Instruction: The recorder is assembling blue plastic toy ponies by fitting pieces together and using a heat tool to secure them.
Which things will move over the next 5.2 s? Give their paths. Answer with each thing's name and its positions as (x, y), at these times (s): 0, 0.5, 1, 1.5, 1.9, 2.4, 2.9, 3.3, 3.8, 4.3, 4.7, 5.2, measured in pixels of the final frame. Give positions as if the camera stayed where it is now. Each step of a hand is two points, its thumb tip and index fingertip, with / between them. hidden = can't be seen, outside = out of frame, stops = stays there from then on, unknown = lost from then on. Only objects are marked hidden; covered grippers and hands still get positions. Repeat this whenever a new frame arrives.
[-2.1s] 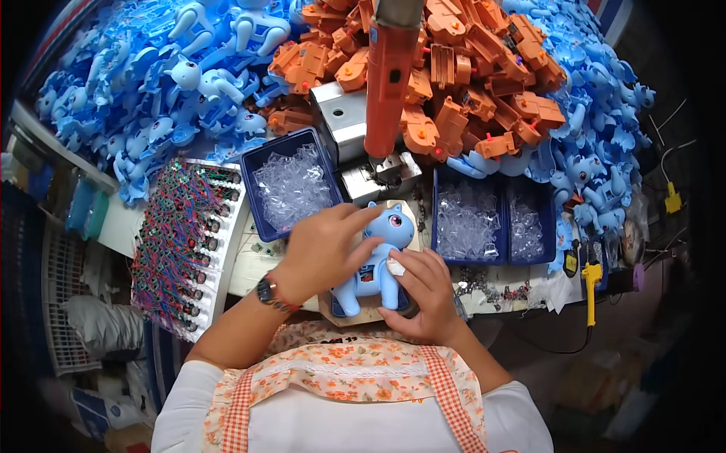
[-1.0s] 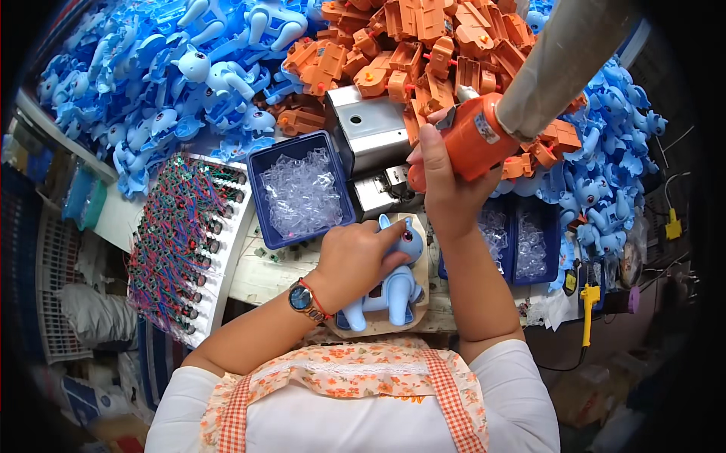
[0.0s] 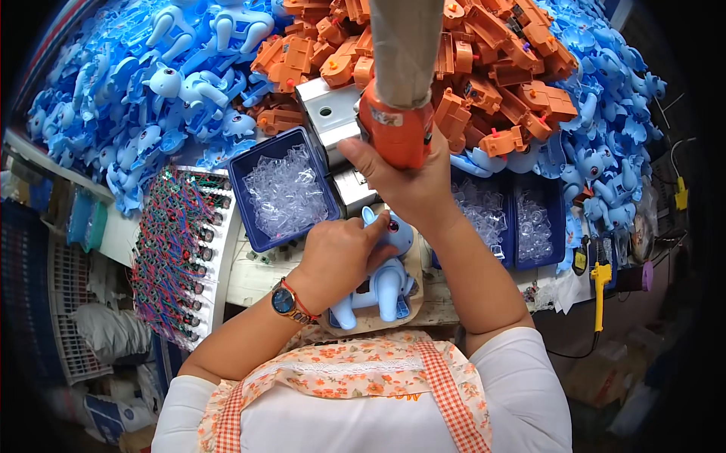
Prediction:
orange electric screwdriver: (397, 130) (442, 130) (484, 162) (459, 173) (457, 132) (454, 181) (436, 198) (463, 142) (523, 246) (482, 264) (496, 137) (468, 138)
left hand: (390, 253)/(387, 216) (386, 249)/(391, 214) (386, 249)/(387, 217) (385, 246)/(388, 220) (342, 277)/(350, 240) (343, 304)/(341, 268) (346, 304)/(345, 267) (346, 304)/(345, 267) (341, 304)/(340, 267) (340, 304)/(339, 268) (346, 303)/(343, 267) (348, 301)/(337, 253)
right hand: (337, 156)/(358, 109) (384, 111)/(403, 100) (416, 168)/(422, 159) (393, 189)/(403, 172) (397, 118)/(403, 115) (376, 187)/(379, 178) (361, 223)/(367, 208) (400, 127)/(406, 120) (460, 281)/(457, 190) (397, 298)/(412, 248) (435, 121)/(437, 110) (391, 136)/(385, 127)

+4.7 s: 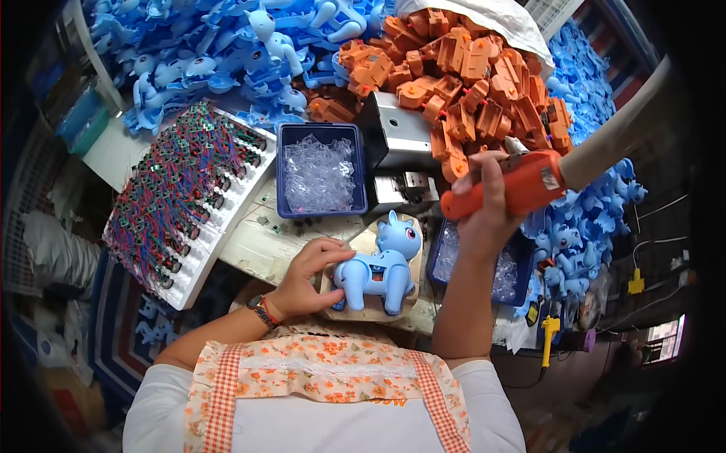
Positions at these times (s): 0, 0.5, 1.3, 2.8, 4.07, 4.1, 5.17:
assembled blue toy pony: (380, 267) (381, 265) (377, 270) (362, 286) (378, 266) stops
orange electric screwdriver: (513, 188) (495, 181) (416, 197) (408, 236) (464, 126) stops
left hand: (339, 291)/(352, 256) (343, 289)/(351, 242) (344, 291)/(354, 249) (359, 304)/(355, 249) (344, 208)/(347, 205) (346, 214)/(350, 209) (373, 273)/(382, 266)
right hand: (490, 162)/(490, 155) (470, 159)/(460, 152) (367, 195)/(369, 193) (350, 256)/(354, 229) (449, 248)/(454, 240) (454, 248)/(459, 240) (435, 273)/(439, 249)

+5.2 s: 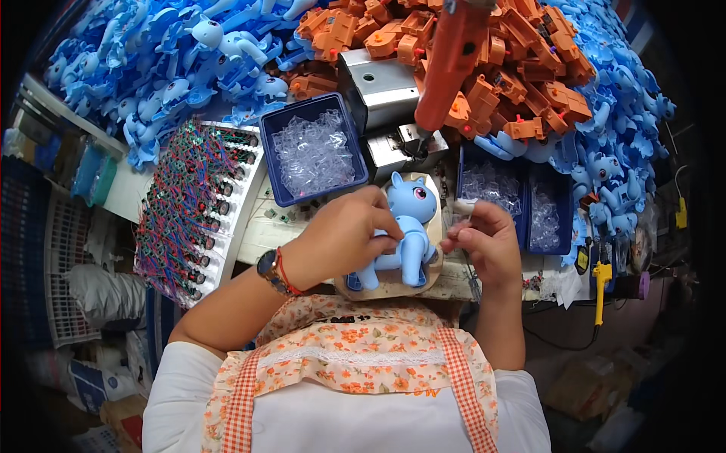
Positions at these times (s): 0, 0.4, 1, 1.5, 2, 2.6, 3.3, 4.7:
assembled blue toy pony: (398, 238) (401, 231) (400, 227) (366, 221) (354, 206) (359, 221) (339, 290) hidden
small clear plastic piece: hidden hidden hidden (342, 195) (317, 190) (303, 221) (305, 307) hidden
small clear plastic piece: (458, 229) (406, 233) hidden hidden hidden hidden hidden hidden
left hand: (388, 246)/(398, 236) (382, 260)/(394, 237) (386, 277)/(400, 239) (331, 251)/(342, 229) (331, 243)/(336, 214) (349, 291)/(338, 223) (324, 291)/(315, 253) (247, 314)/(233, 272)
right hand: (457, 234)/(457, 206) (416, 243)/(411, 228) (421, 258)/(414, 243) (416, 261)/(425, 233) (370, 254)/(378, 240) (350, 284)/(367, 222) (372, 335)/(363, 265) (260, 72)/(268, 50)

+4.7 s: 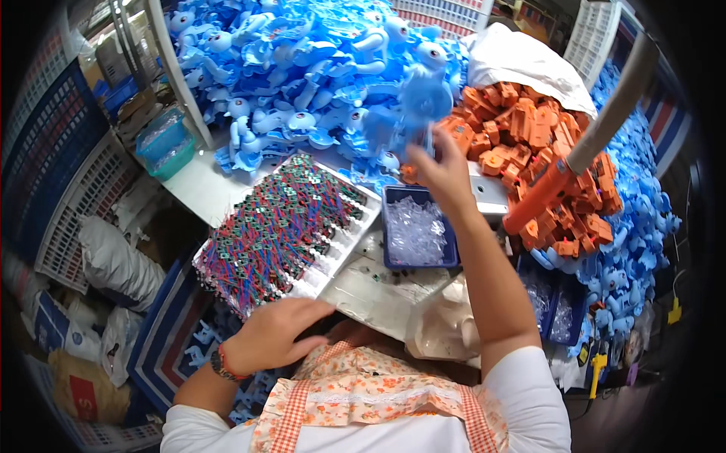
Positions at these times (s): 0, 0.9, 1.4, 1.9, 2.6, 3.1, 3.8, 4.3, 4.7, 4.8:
blue pony half shell: (408, 116) (479, 316) (476, 314) (504, 323) stops
orange plastic gearbox: hidden (470, 141) (450, 135) (469, 253) (470, 322) (468, 332) (486, 327) (477, 316) stops
left hand: (327, 348)/(332, 308) (439, 273)/(441, 243) (441, 145)/(425, 140) (452, 275)/(456, 255) (450, 326)/(455, 319) (448, 339)/(452, 325) (452, 337)/(470, 313) (459, 327)/(454, 308) stops
right hand: (409, 152)/(414, 135) (460, 353)/(470, 336) (469, 345)/(476, 336) (467, 308)/(484, 277) (486, 329)/(498, 312) (481, 343)/(484, 336) (487, 337)/(491, 314) (480, 332)/(492, 321) (480, 320)/(492, 326) (478, 321)/(496, 321)

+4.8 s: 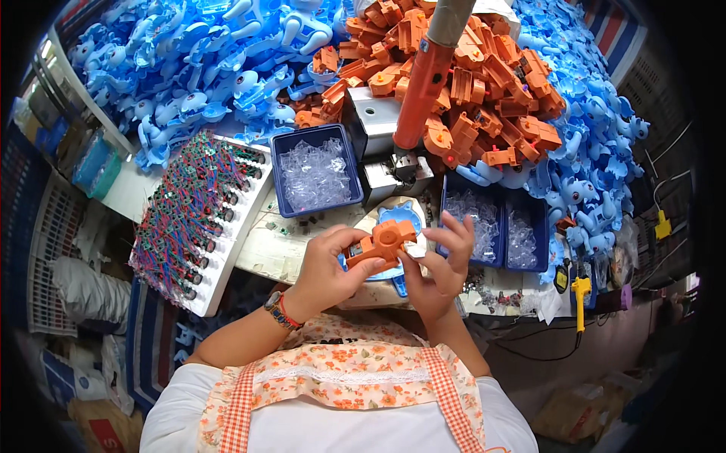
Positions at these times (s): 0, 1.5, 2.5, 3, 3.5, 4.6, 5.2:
orange plastic gearbox: (381, 246) (372, 236) (384, 237) (397, 248) (377, 253) stops
yellow soldering iron: (581, 293) (581, 293) (581, 293) (581, 293) (581, 293) (576, 294) (560, 276)
left hand: (380, 265)/(371, 244) (374, 251)/(380, 228) (387, 257)/(374, 239) (390, 266)/(381, 241) (274, 242)/(265, 223) (244, 151)/(237, 149) (185, 134)/(193, 124)
right hand: (398, 257)/(418, 255) (388, 246)/(397, 229) (403, 247)/(411, 247) (525, 286)/(532, 278) (582, 291)/(585, 293) (595, 290)/(590, 279) (578, 282)/(572, 258)

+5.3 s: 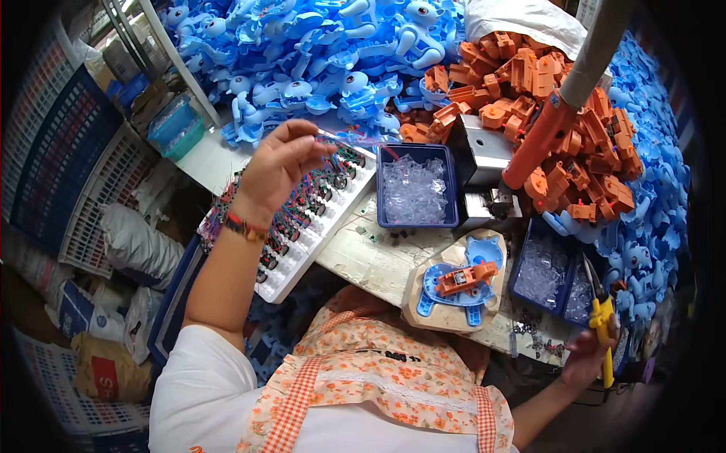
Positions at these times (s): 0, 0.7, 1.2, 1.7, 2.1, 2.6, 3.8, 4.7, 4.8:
yellow soldering iron: (602, 326) (510, 285) (495, 283) (526, 312) (486, 309) (488, 291) (537, 327) (460, 347) (460, 346)
small circuit board with wires: (340, 142) (432, 295) (430, 298) (431, 300) (432, 312) (432, 296) (427, 283) stops
left hand: (306, 140)/(316, 127) (405, 296)/(416, 281) (408, 300)/(412, 286) (410, 301)/(424, 288) (417, 314)/(428, 305) (425, 295)/(430, 289) (427, 293)/(421, 290) stops
right hand: (611, 343)/(612, 316) (463, 293)/(480, 270) (457, 291)/(470, 267) (479, 304)/(509, 284) (447, 310)/(462, 294) (446, 302)/(471, 278) (545, 344)/(556, 317) (446, 355)/(476, 344) (446, 355)/(476, 345)

